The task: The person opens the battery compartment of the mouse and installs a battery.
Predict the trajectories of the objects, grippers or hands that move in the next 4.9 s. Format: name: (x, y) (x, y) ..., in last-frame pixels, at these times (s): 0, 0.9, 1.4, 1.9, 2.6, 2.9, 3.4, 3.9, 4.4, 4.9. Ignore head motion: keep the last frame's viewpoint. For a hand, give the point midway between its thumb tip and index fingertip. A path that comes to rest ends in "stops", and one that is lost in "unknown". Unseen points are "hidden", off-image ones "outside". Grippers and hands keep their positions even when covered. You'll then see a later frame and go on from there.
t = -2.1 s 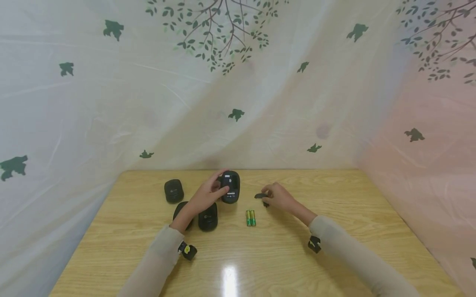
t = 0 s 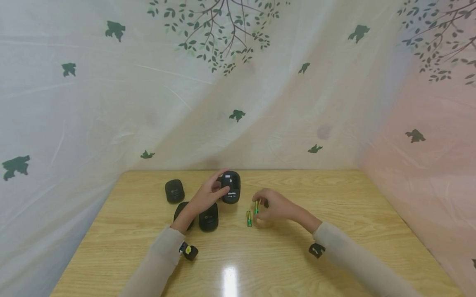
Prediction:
green and gold battery: (257, 208) (251, 175) (245, 168) (242, 171) (241, 176) (242, 176) (241, 179) (242, 180) (241, 181) (237, 180)
right hand: (255, 209) (248, 176) (243, 167) (241, 169) (241, 167) (240, 168) (240, 170) (241, 171) (244, 174) (260, 191)

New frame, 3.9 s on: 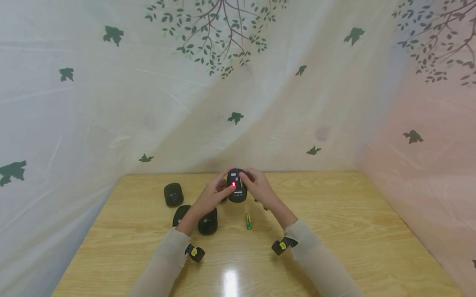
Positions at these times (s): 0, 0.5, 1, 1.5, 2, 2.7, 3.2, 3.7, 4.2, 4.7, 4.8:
black mouse battery cover: (263, 204) (263, 204) (263, 202) (262, 200) (258, 202) (253, 174) (245, 166) (240, 168) (238, 173) stops
right hand: (239, 173) (243, 177) (259, 193) (264, 200) (261, 202) (253, 173) (246, 166) (242, 168) (240, 172) (237, 176) (238, 176)

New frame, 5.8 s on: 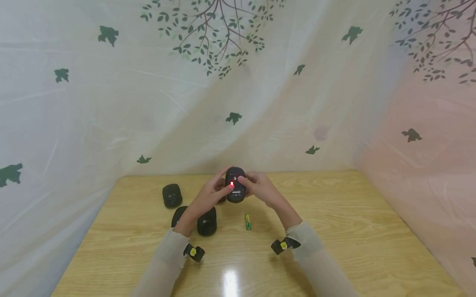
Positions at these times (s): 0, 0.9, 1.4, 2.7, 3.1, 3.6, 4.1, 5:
black wireless mouse: (236, 185) (236, 188) (235, 187) (216, 176) (207, 178) (199, 181) (198, 185) (197, 189)
left hand: (234, 177) (236, 178) (233, 178) (213, 175) (205, 180) (198, 182) (197, 186) (198, 190)
right hand: (237, 179) (239, 176) (238, 180) (220, 174) (210, 178) (204, 182) (202, 185) (203, 190)

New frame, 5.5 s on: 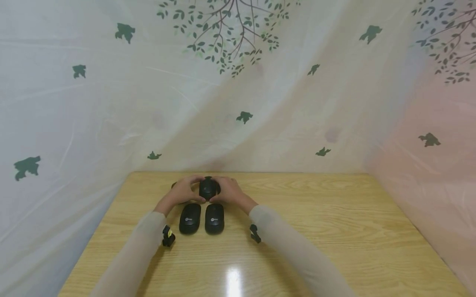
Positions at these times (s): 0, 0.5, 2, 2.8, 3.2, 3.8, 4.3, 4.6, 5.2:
black wireless mouse: hidden hidden (180, 192) (182, 189) (192, 178) (219, 174) (231, 179) (236, 185) (240, 188)
left hand: (206, 189) (206, 190) (177, 189) (181, 189) (190, 179) (219, 174) (232, 179) (236, 180) (240, 177)
right hand: (211, 189) (210, 190) (186, 189) (186, 188) (195, 179) (223, 174) (235, 176) (239, 175) (240, 173)

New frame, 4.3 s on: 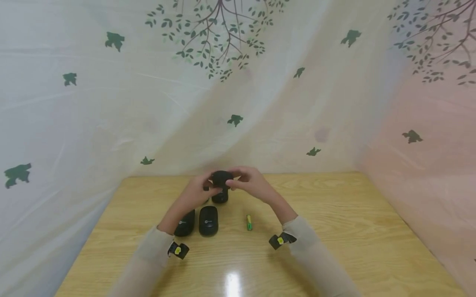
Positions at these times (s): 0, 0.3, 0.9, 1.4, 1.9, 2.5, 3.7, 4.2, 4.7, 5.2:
black wireless mouse: (222, 180) (226, 185) (231, 188) (234, 190) (234, 194) (232, 196) (222, 191) stops
black mouse battery cover: hidden (226, 176) (231, 178) (233, 179) (236, 178) (249, 175) (260, 202) (260, 204) (261, 204) hidden
left hand: (224, 181) (228, 181) (232, 179) (235, 181) (235, 186) (233, 187) (223, 182) stops
right hand: (226, 178) (230, 177) (231, 175) (234, 177) (235, 178) (248, 176) (260, 203) (262, 204) (261, 204) (250, 214)

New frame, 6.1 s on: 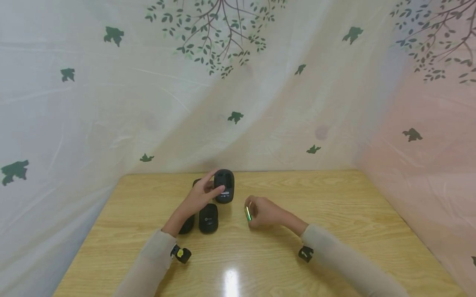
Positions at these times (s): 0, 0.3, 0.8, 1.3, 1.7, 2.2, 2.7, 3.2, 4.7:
green and gold battery: (248, 214) (249, 211) (248, 208) (246, 186) (240, 177) (236, 179) stops
right hand: (249, 216) (250, 213) (249, 207) (248, 184) (241, 176) (236, 177) stops

